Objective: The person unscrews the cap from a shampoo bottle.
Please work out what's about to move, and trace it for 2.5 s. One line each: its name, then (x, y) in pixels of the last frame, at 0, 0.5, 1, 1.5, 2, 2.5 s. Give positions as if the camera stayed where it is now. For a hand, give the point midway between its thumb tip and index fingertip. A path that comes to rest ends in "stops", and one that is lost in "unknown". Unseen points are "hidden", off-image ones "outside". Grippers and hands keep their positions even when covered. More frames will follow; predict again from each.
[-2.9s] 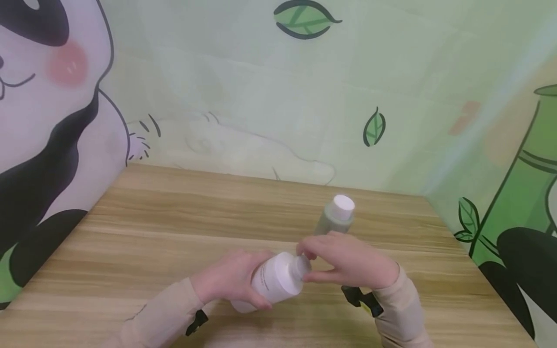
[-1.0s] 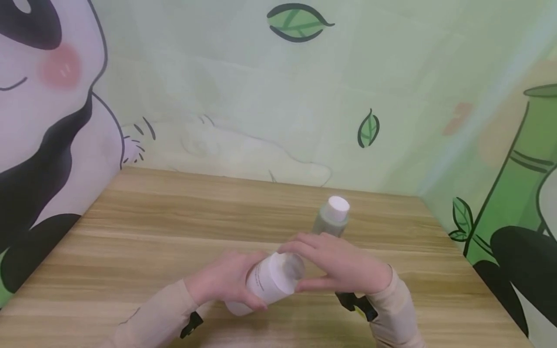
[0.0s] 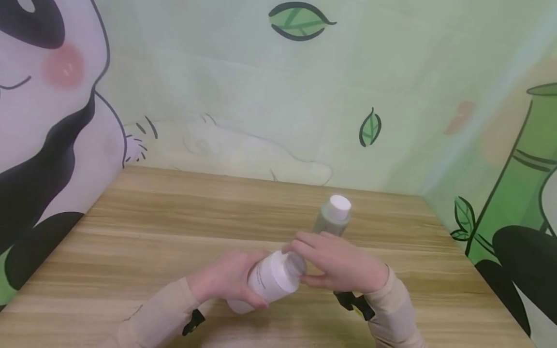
white shampoo bottle: (265, 281) (266, 282) (266, 282) (265, 282) (261, 285) (229, 268)
small silver bottle cap: (296, 265) (295, 266) (296, 264) (302, 257) (300, 226) (278, 230)
left hand: (269, 277) (270, 277) (268, 278) (269, 277) (266, 279) (237, 256)
right hand: (287, 260) (289, 259) (290, 261) (297, 251) (298, 224) (269, 230)

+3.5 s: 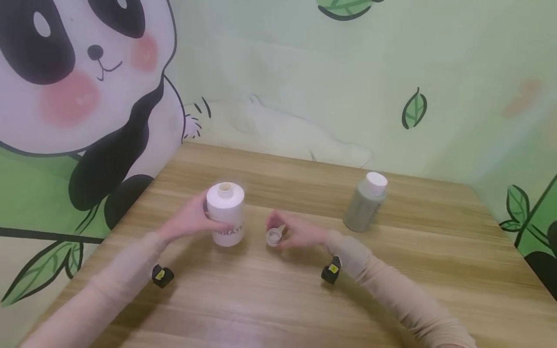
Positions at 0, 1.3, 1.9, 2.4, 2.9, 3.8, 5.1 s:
left hand: (233, 206) (225, 212) (228, 185) (267, 178) (326, 186) (352, 190) (362, 202)
right hand: (269, 232) (272, 243) (281, 227) (313, 201) (350, 178) (370, 178) (365, 182)

